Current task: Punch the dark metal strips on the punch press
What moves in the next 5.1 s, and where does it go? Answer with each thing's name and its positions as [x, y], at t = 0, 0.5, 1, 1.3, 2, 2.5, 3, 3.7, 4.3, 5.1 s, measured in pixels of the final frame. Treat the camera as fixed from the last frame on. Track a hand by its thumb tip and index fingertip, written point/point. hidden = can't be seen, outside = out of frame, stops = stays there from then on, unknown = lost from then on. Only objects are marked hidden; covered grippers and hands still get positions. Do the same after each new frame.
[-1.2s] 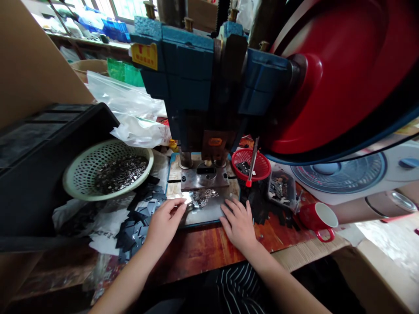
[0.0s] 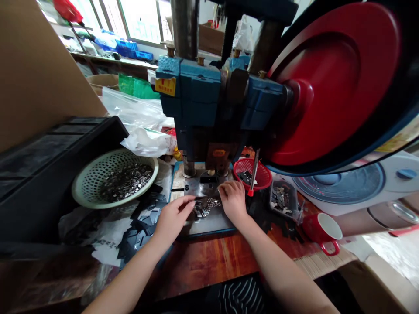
dark metal strip: [208, 180] [208, 180] [208, 177] [208, 177] [208, 180] [208, 180] [243, 179] hidden hidden hidden
small shiny metal clip: [198, 199] [199, 182] [205, 177] [206, 177] hidden hidden hidden hidden hidden hidden
left hand: [194, 203]/[195, 199] [196, 185]/[198, 183] [203, 176]/[205, 176] [203, 177]/[206, 175] [183, 197]/[184, 193] [143, 228]/[142, 220] [142, 226]/[136, 218] [142, 226]/[136, 221] [149, 222]/[149, 217] [177, 217]/[176, 213]
right hand: [220, 188]/[218, 190] [209, 185]/[207, 181] [213, 185]/[210, 180] [208, 188]/[208, 179] [253, 194]/[239, 193] [222, 180]/[222, 179] [248, 180]/[246, 178] [214, 220]/[211, 217] [211, 182]/[210, 182] [211, 213]/[206, 209]

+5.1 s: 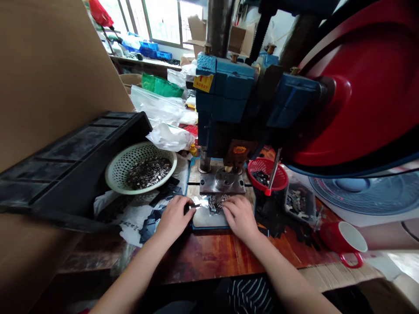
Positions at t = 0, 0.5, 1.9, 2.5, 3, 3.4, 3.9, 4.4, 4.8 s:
dark metal strip: hidden hidden [175, 196] [165, 197] [200, 216] [211, 215] [224, 173] [225, 171] [224, 175]
left hand: [193, 208]/[192, 204] [159, 200]/[153, 196] [178, 199]/[179, 189] [165, 200]/[164, 198] [192, 210]/[193, 205] [204, 216]/[206, 206] [220, 173]/[221, 172] [218, 171]/[219, 165] [193, 199]/[193, 198]
right hand: [225, 207]/[221, 204] [220, 220]/[215, 212] [222, 219]/[217, 214] [223, 219]/[217, 214] [210, 214]/[202, 218] [219, 214]/[214, 208] [229, 175]/[228, 173] [231, 174]/[232, 170] [237, 225]/[232, 218]

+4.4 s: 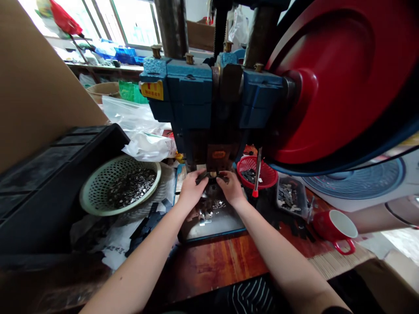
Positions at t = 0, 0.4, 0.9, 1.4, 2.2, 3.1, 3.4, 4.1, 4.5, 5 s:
small shiny metal clip: hidden hidden [194, 217] [193, 210] [209, 179] [210, 179] [210, 179] hidden hidden hidden
left hand: [205, 178]/[206, 171] [180, 211]/[181, 209] [190, 219]/[189, 217] [189, 211]/[191, 211] [206, 179]/[208, 178] [206, 179]/[209, 176] [206, 179]/[209, 176] [206, 189]/[204, 178] [209, 189]/[205, 179] [194, 193]/[191, 183]
right hand: [219, 178]/[219, 174] [229, 231]/[224, 224] [231, 234]/[226, 233] [216, 178]/[214, 178] [217, 187]/[214, 179] [215, 187]/[213, 180] [215, 189]/[212, 182] [263, 194]/[248, 194] [262, 194]/[249, 194] [254, 193]/[246, 194]

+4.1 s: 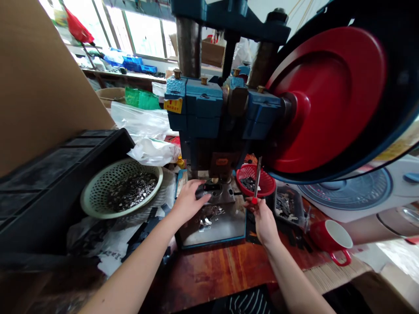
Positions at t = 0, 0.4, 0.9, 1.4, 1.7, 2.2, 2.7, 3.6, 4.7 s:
dark metal strip: [211, 187] [211, 187] [211, 187] [212, 188] [245, 175] hidden hidden hidden hidden
dark metal strip: hidden hidden hidden hidden hidden [152, 223] [171, 227] [186, 221] [199, 214]
left hand: [207, 195]/[205, 184] [210, 195]/[206, 185] [195, 199]/[193, 188] [154, 227]/[150, 217] [162, 220]/[155, 209] [155, 224]/[155, 220] [173, 222]/[172, 215] [184, 223]/[183, 209] [197, 219]/[196, 205]
right hand: [262, 201]/[248, 201] [262, 202]/[248, 202] [254, 200]/[246, 201] [217, 186]/[220, 184] [248, 180]/[245, 179] [218, 221]/[217, 222] [217, 219]/[217, 220] [219, 193]/[213, 188] [201, 222]/[205, 229]

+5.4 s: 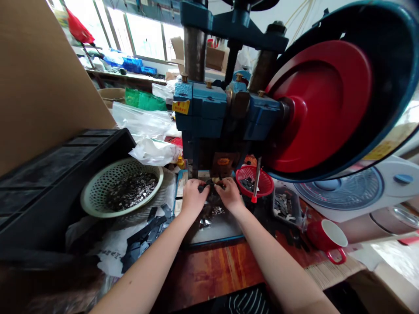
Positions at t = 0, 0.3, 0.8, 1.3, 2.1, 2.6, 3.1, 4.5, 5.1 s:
small shiny metal clip: hidden hidden hidden hidden [193, 224] [195, 212] [206, 185] [209, 185] hidden
left hand: [208, 186]/[206, 186] [208, 185]/[207, 177] [208, 186]/[211, 179] [187, 221]/[185, 218] [187, 226]/[186, 227] [191, 211]/[194, 210] [203, 185]/[206, 184] [206, 185]/[209, 183] [204, 201]/[205, 195]
right hand: [217, 186]/[215, 184] [217, 185]/[215, 183] [217, 186]/[214, 182] [230, 193]/[228, 189] [230, 237]/[224, 237] [215, 186]/[214, 188] [213, 193]/[211, 188] [213, 193]/[212, 188] [257, 199]/[245, 200]

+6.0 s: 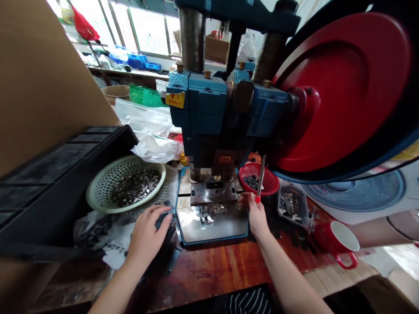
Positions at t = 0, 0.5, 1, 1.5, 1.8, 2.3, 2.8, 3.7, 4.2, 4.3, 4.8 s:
dark metal strip: [215, 185] [236, 183] hidden hidden hidden hidden hidden hidden hidden hidden hidden
dark metal strip: hidden hidden [153, 220] [152, 224] [162, 222] [182, 223] [192, 223] [213, 189] [216, 180] [215, 181] [215, 185]
left hand: [169, 216]/[169, 210] [155, 225]/[151, 220] [155, 221]/[154, 214] [160, 220]/[158, 217] [156, 213]/[157, 211] [171, 212]/[171, 208] [183, 221]/[182, 211] [211, 192]/[214, 189] [210, 183]/[215, 179] [210, 183]/[215, 179] [194, 192]/[196, 189]
right hand: [251, 193]/[240, 194] [237, 179]/[237, 181] [216, 221]/[212, 220] [220, 209]/[216, 211] [218, 184]/[216, 185] [214, 197]/[213, 200] [199, 229]/[198, 226] [219, 189]/[218, 189] [220, 181]/[218, 179] [220, 181]/[218, 179] [230, 194]/[228, 190]

